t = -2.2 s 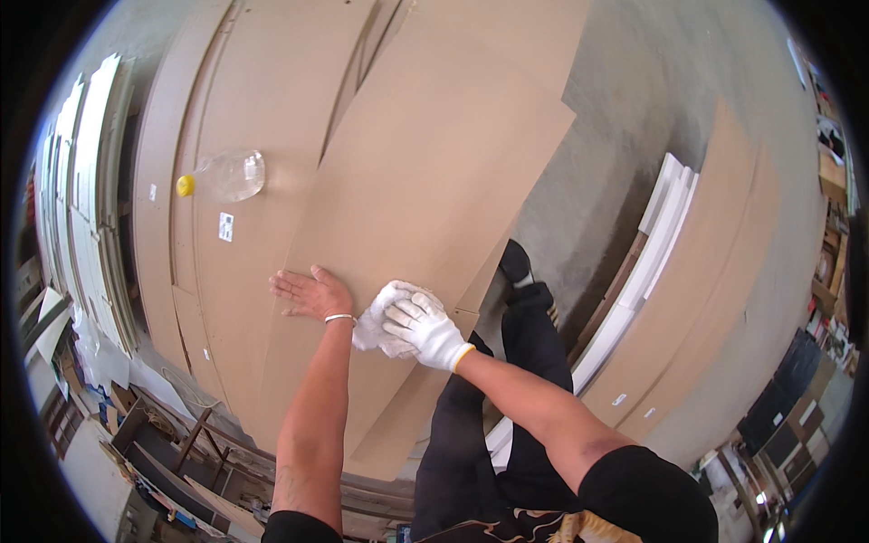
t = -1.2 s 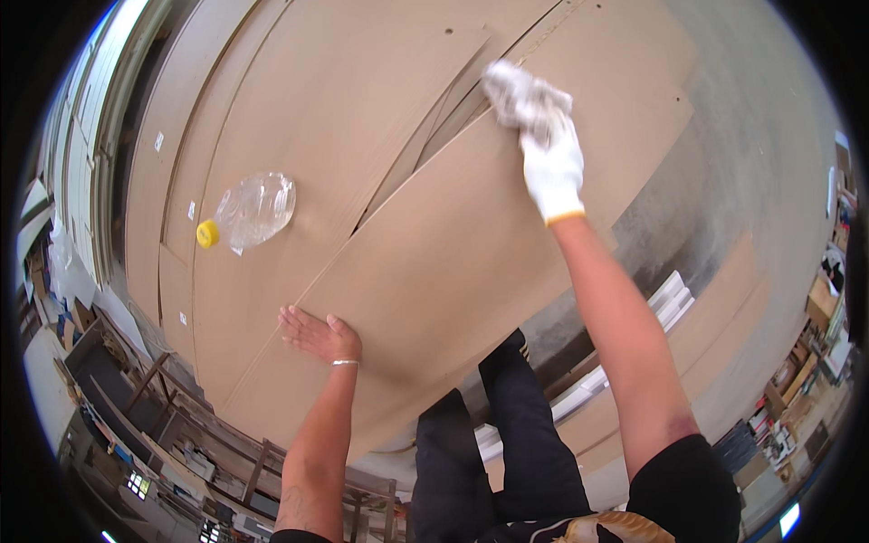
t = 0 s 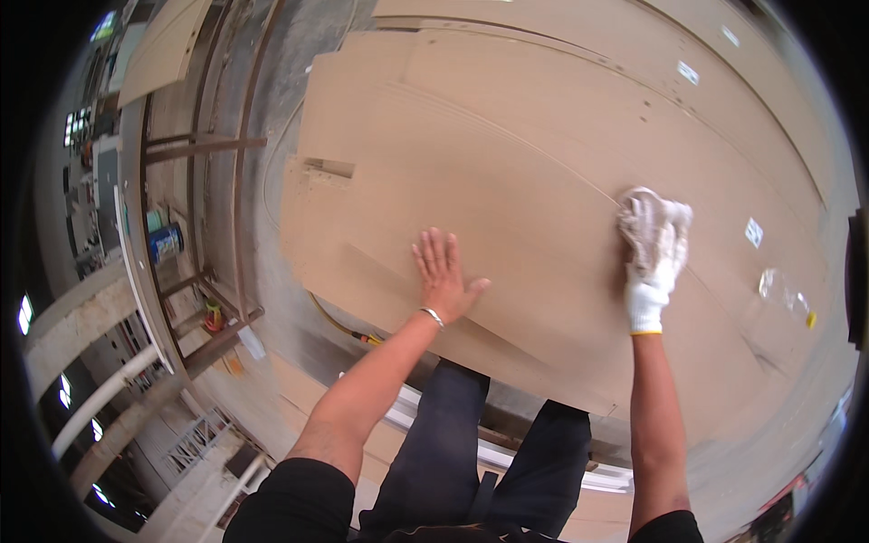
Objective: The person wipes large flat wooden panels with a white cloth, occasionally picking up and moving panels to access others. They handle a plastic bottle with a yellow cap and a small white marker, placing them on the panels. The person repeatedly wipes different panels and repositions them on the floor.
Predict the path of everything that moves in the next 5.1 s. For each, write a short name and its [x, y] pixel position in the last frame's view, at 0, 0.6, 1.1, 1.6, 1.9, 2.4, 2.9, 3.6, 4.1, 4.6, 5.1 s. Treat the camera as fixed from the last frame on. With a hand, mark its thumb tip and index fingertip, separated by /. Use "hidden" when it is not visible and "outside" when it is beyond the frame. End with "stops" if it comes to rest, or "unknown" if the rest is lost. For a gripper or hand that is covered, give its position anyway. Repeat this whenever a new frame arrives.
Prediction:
white cloth: [652, 224] [377, 230] [390, 250] [443, 226] [467, 259] [488, 311] [449, 292] [573, 242] [656, 363] [598, 364] [588, 378]
long light wooden panel: [543, 265] [529, 224] [521, 238] [550, 245] [542, 251] [548, 266] [563, 277] [595, 291] [608, 305] [645, 339] [638, 330]
left hand: [482, 280]/[447, 231] [517, 303]/[493, 249] [509, 274]/[485, 235] [494, 300]/[491, 260] [481, 339]/[475, 300] [431, 338]/[439, 335] [441, 251]/[436, 214] [611, 232]/[619, 187] [615, 233]/[625, 182] [630, 324]/[674, 264] [622, 310]/[669, 253]
right hand: [637, 249]/[665, 222] [363, 198]/[348, 180] [393, 258]/[373, 247] [434, 234]/[416, 212] [458, 234]/[440, 214] [470, 329]/[452, 312] [447, 328]/[442, 310] [569, 290]/[588, 262] [646, 384]/[659, 372] [609, 391]/[612, 384] [603, 403]/[607, 391]

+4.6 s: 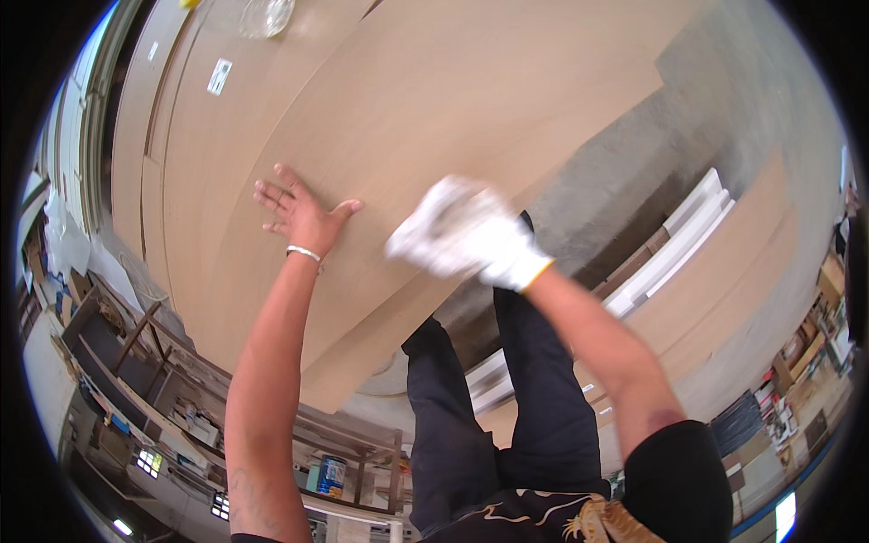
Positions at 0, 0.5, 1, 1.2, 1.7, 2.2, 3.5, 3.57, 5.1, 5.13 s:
white cloth: [437, 227] [449, 249] [619, 87] [646, 47] outside [659, 62] outside stops
long light wooden panel: [401, 170] [412, 161] [418, 151] [414, 153] [402, 155] [380, 173] [356, 220] [356, 219] [566, 462] [567, 463]
left hand: [360, 203]/[275, 167] [343, 212]/[268, 172] [344, 213]/[270, 173] [351, 211]/[273, 172] [364, 209]/[285, 171] [376, 207]/[300, 167] [340, 325]/[359, 317] [334, 322]/[353, 312] [361, 388]/[365, 352] [387, 389]/[393, 351]
right hand: [449, 239]/[446, 230] [464, 252]/[456, 238] [602, 118]/[628, 85] [618, 81]/[644, 62] outside [645, 84]/[648, 79] [582, 132]/[575, 134] [579, 127]/[571, 130] [613, 498]/[599, 500] [604, 501]/[589, 502]

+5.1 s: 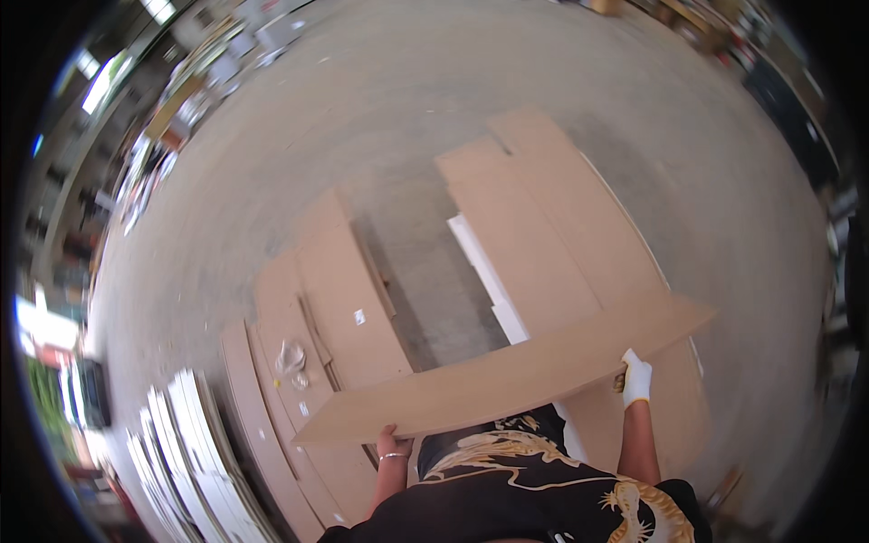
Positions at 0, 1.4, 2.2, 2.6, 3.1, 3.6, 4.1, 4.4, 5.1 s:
long light wooden panel: [509, 380] [579, 301] [571, 334] [573, 336] [553, 326] [561, 319] stops
left hand: [392, 425]/[391, 417] [567, 293]/[578, 278] [562, 280]/[557, 275] [564, 288]/[570, 286] [487, 299]/[479, 299] [505, 319]/[498, 312] [472, 443]/[475, 443] [462, 525]/[463, 528] [551, 501]/[552, 502]
right hand: [623, 349]/[621, 365] [635, 397]/[627, 403] [541, 409]/[533, 412] [541, 401]/[536, 397] [547, 401]/[540, 397] [549, 398]/[543, 401] [495, 391]/[488, 393] [444, 530]/[448, 516] outside

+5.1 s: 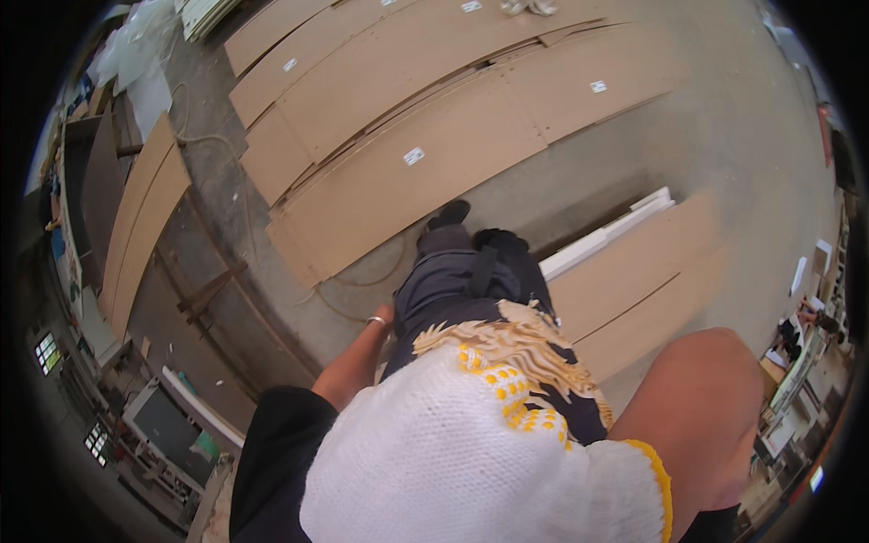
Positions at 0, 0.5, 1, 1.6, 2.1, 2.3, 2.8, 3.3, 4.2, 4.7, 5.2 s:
long light wooden panel: [597, 282] [597, 282] [597, 282] [597, 282] [572, 317] [571, 319] [603, 304] [614, 287] [617, 288] [615, 294] [632, 298]
left hand: [394, 322]/[390, 322] [377, 302]/[374, 301] [373, 253]/[367, 253] [453, 247]/[445, 245] [445, 256]/[440, 253] [465, 258]/[462, 253] [539, 263]/[551, 243] [572, 247]/[572, 234] [575, 254]/[575, 241] [562, 261]/[566, 243] [553, 273]/[567, 253]
right hand: [393, 488]/[414, 468] [379, 449]/[404, 440] [558, 352]/[561, 355] [425, 367]/[417, 366] [425, 360]/[419, 362] [433, 359]/[421, 364] [469, 339]/[458, 348] [497, 323]/[486, 336] [506, 327]/[495, 336] [493, 327]/[485, 333] [493, 334]/[482, 333]

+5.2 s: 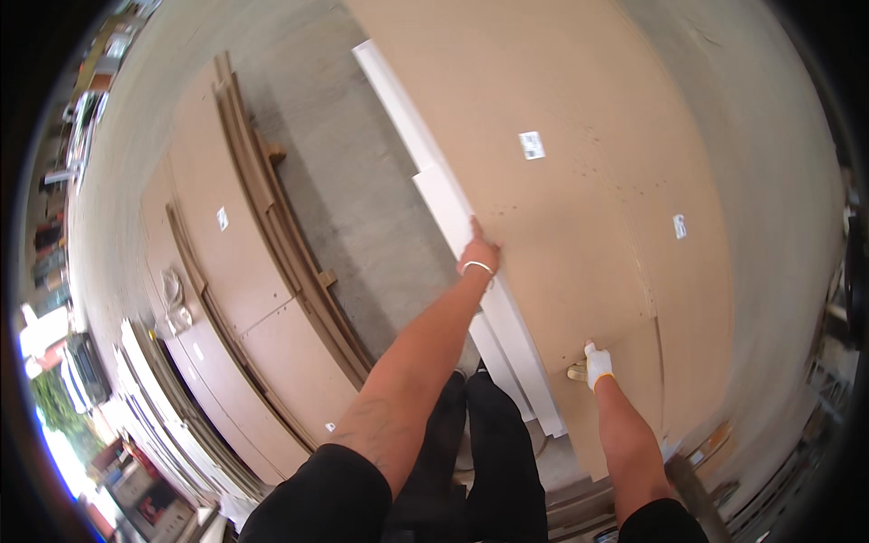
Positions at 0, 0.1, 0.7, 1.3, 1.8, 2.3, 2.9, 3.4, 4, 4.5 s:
white cloth: [171, 289] [171, 289] [171, 289] [171, 289] [171, 289] [171, 289] [171, 289] [171, 289] [171, 289] [228, 271]
clear plastic bottle with yellow cap: [176, 320] [176, 320] [176, 320] [176, 320] [176, 320] [187, 321] [210, 321] [210, 358] [195, 357] [195, 357]
long light wooden panel: [516, 122] [509, 120] [187, 193] stops
long wooden panel with label and drilled holes: [217, 364] [217, 364] [217, 364] [217, 364] [228, 362] [245, 363] [286, 349] [282, 361] stops
left hand: [500, 245]/[469, 216] [506, 270]/[482, 236] [377, 421]/[365, 408] [327, 389]/[333, 383] [275, 375]/[282, 365] [300, 372]/[303, 368] [349, 364]/[354, 357] [320, 368]/[324, 372] [319, 350]/[301, 368] [291, 360]/[283, 363]
right hand: [589, 338]/[585, 348] [593, 338]/[587, 349] [531, 329]/[538, 323] [252, 319]/[246, 298] [186, 317]/[168, 299] [189, 319]/[180, 318] [217, 316]/[205, 321] [216, 362]/[206, 364] [204, 354]/[184, 341] [220, 262]/[204, 254]

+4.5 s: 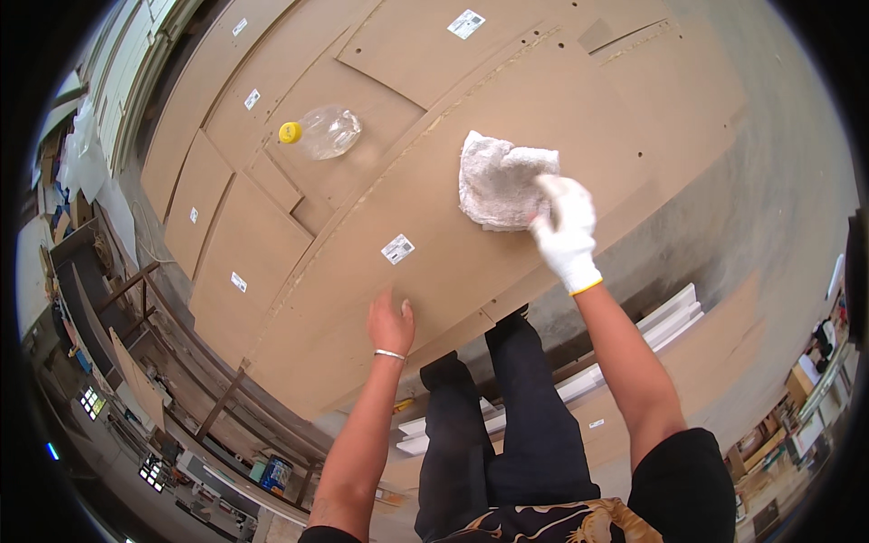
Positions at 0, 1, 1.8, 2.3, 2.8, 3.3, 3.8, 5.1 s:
white cloth: [506, 182] [488, 241] [545, 187] [533, 185] [477, 191] [511, 258] [650, 152] [307, 264]
clear plastic bottle with yellow cap: [324, 132] [324, 132] [344, 127] [437, 148] [394, 152] [324, 129] stops
left hand: [409, 305]/[391, 284] [452, 223]/[454, 224] [353, 139]/[334, 116] [447, 157]/[466, 145] [376, 162]/[377, 136] [349, 207]/[300, 192] [398, 291]/[341, 249] [358, 372]/[326, 367]
right hand: [538, 212]/[551, 175] [536, 230]/[486, 222] [559, 201]/[552, 183] [561, 191]/[539, 174] [534, 194]/[501, 174] [491, 283]/[491, 254] [622, 141]/[652, 125] [301, 300]/[281, 291]

